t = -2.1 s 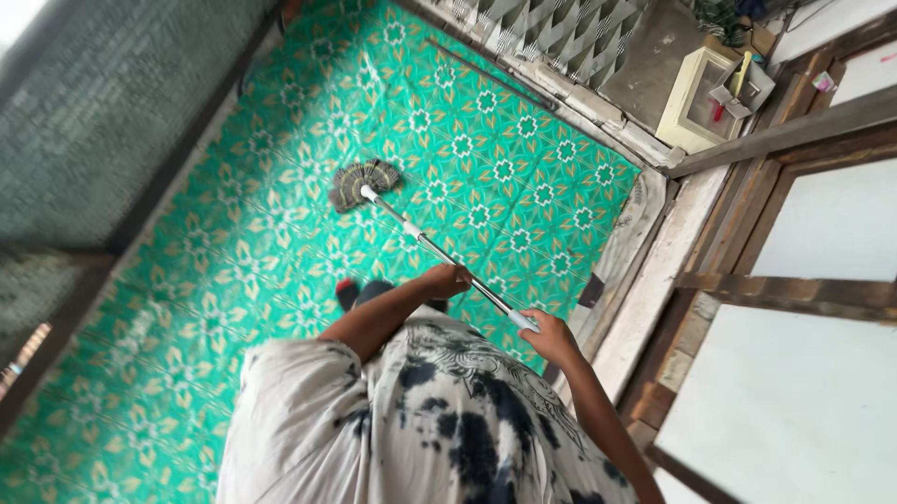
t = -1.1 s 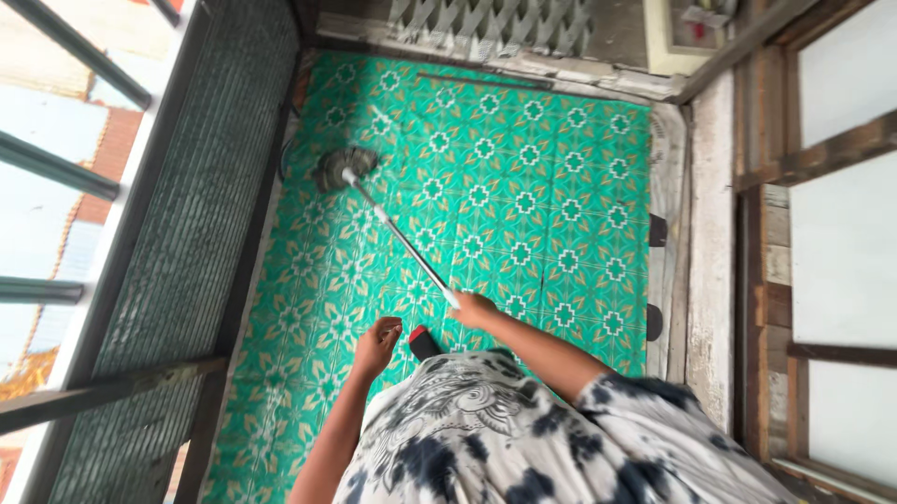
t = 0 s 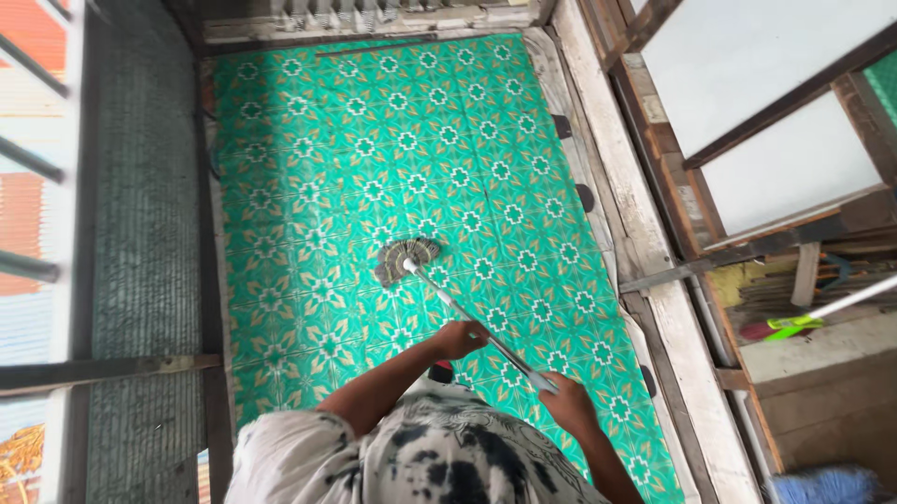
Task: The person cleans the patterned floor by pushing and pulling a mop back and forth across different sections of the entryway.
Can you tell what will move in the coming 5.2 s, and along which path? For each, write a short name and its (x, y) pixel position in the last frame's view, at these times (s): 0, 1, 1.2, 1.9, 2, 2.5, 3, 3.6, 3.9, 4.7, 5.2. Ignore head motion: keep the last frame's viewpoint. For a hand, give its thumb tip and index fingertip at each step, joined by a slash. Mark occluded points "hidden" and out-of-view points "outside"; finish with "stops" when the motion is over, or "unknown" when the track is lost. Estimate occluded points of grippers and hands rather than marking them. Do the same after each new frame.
string mop with metal handle: (446, 297) (406, 418) outside (406, 460) (398, 429) (363, 344) (385, 221) (400, 94) (391, 52) outside outside
left hand: (486, 345)/(487, 337) outside/(468, 499) outside outside/(451, 502) outside/(437, 471) (395, 398)/(402, 370) (414, 295)/(417, 271) (429, 167)/(427, 147) (421, 120)/(419, 102) (407, 29)/(404, 16) outside
right hand: (540, 393)/(541, 374) outside outside outside outside (361, 433)/(379, 437) (395, 303)/(408, 309) (420, 150)/(435, 155) (415, 101)/(430, 103) outside outside

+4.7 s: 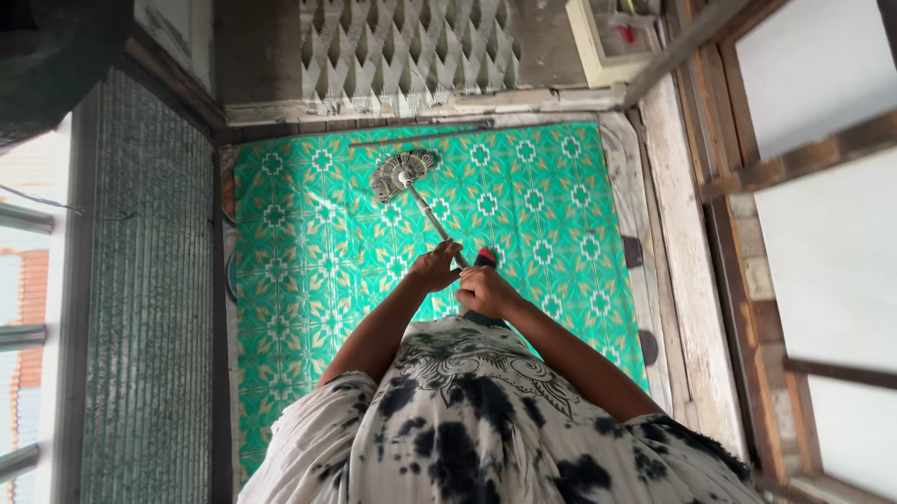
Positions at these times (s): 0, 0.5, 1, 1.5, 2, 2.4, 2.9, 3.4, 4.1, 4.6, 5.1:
string mop with metal handle: (425, 207) (432, 163) (426, 270) (465, 378) (584, 461) (572, 415) (533, 297) (531, 340) outside outside outside
left hand: (462, 272)/(458, 245) (476, 210)/(471, 187) (475, 293)/(466, 272) (512, 392)/(504, 373) outside outside/(600, 488) (561, 345)/(552, 335) (584, 364)/(571, 345) outside/(567, 497) outside outside
right hand: (457, 294)/(473, 296) (474, 202)/(486, 211) (462, 306)/(474, 316) (512, 440)/(519, 439) outside outside (563, 393)/(555, 383) (611, 410)/(610, 389) outside outside outside

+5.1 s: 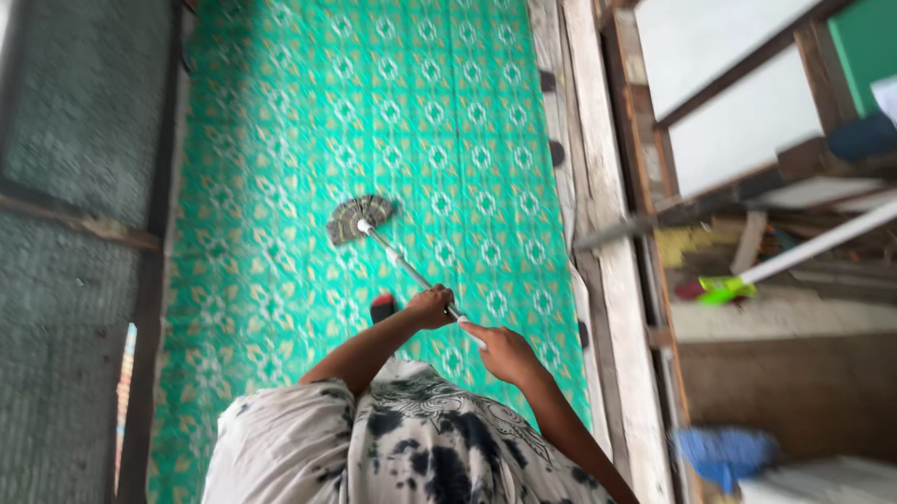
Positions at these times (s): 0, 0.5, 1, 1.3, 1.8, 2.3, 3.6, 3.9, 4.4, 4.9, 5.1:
string mop with metal handle: (395, 256) (477, 393) (461, 341) (442, 247) (417, 108) outside (407, 23) (412, 80) (447, 226) (455, 269) (446, 222)
left hand: (460, 319)/(452, 302) outside/(529, 486) (491, 421)/(494, 387) (427, 324)/(425, 318) (400, 181)/(399, 179) (405, 31)/(405, 35) (403, 82)/(404, 82) (437, 156)/(440, 146) (502, 351)/(505, 338) (500, 377)/(508, 355) (475, 311)/(482, 285)
right hand: (484, 347)/(462, 321) outside (530, 469)/(522, 436) (501, 345)/(493, 323) (456, 179)/(451, 164) (457, 39)/(453, 27) (457, 96)/(452, 82) (465, 160)/(458, 143) (503, 364)/(509, 338) (512, 382)/(521, 366) (502, 321)/(511, 299)

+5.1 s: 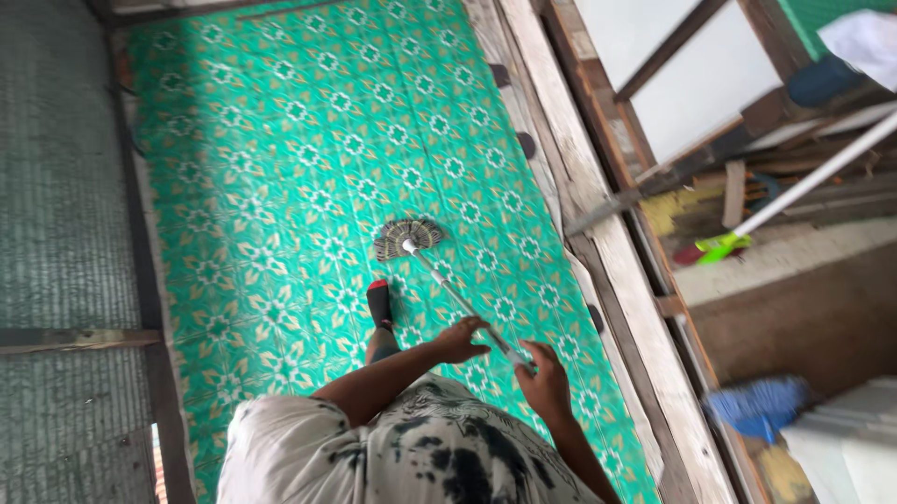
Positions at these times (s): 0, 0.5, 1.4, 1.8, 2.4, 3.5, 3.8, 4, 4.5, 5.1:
string mop with metal handle: (440, 279) (369, 160) (335, 15) outside outside (396, 201) (413, 261) (424, 281) (396, 203) (343, 78)
left hand: (490, 353)/(489, 323) (380, 216)/(377, 205) (320, 86)/(320, 87) (314, 12)/(314, 17) (303, 46)/(303, 50) (416, 262)/(418, 254) (464, 346)/(477, 330) (478, 367)/(490, 353) (419, 274)/(425, 263) (333, 139)/(335, 133)
right hand: (520, 364)/(522, 340) (433, 191)/(432, 185) (389, 63)/(387, 57) (390, 5)/outside (398, 51)/(398, 44) (455, 283)/(456, 281) (485, 368)/(494, 350) (502, 391)/(512, 372) (468, 283)/(473, 269) (406, 131)/(409, 123)

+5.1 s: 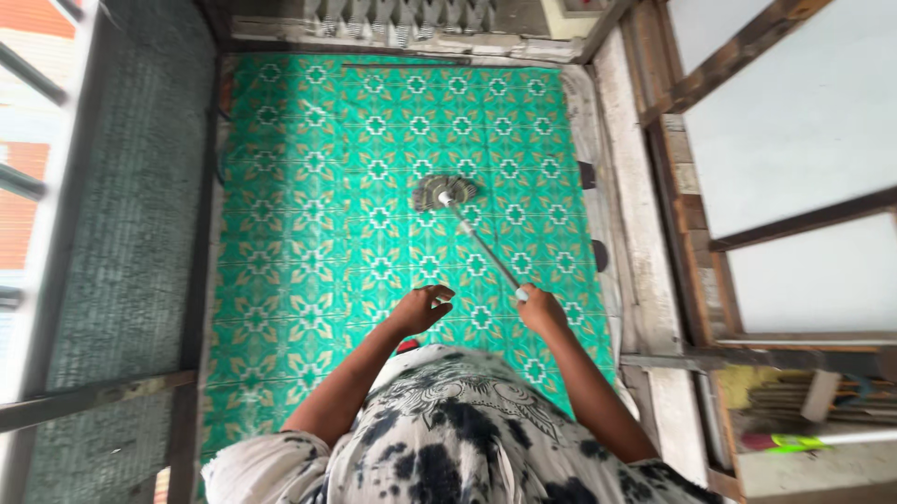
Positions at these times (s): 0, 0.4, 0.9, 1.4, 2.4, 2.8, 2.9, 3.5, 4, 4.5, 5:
string mop with metal handle: (467, 227) (460, 152) (459, 61) (469, 86) (490, 331) (511, 481) (516, 492) (506, 418) (475, 277) (458, 183) (460, 78)
left hand: (449, 308)/(451, 296) (430, 242)/(431, 233) (442, 132)/(441, 126) (433, 139)/(431, 132) (498, 427)/(500, 412) outside outside outside/(526, 492) (465, 359)/(465, 347) (426, 266)/(427, 256) (412, 149)/(409, 143)
right hand: (520, 302)/(523, 289) (507, 217)/(509, 209) (503, 115)/(504, 110) (508, 142)/(510, 138) (542, 438)/(545, 417) outside outside outside (529, 360)/(529, 345) (499, 255)/(503, 245) (496, 131)/(496, 129)

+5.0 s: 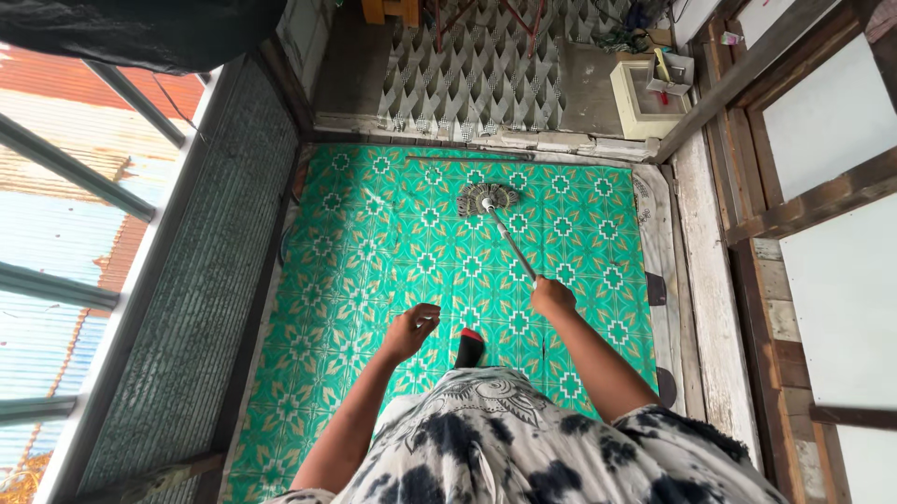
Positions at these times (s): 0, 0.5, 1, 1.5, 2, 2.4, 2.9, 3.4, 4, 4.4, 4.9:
string mop with metal handle: (502, 230) (498, 253) (486, 387) outside outside outside outside (464, 390) (487, 237) (493, 230) (479, 341)
left hand: (437, 321)/(436, 310) (437, 343)/(438, 331) outside/(424, 492) outside outside outside outside (411, 501)/(416, 480) (420, 336)/(422, 323) (425, 308)/(427, 296) (429, 437)/(434, 422)
right hand: (537, 290)/(538, 283) (532, 328)/(536, 316) (526, 500)/(531, 475) outside outside outside outside (501, 502)/(508, 472) (515, 320)/(520, 297) (526, 303)/(529, 282) (513, 457)/(518, 429)

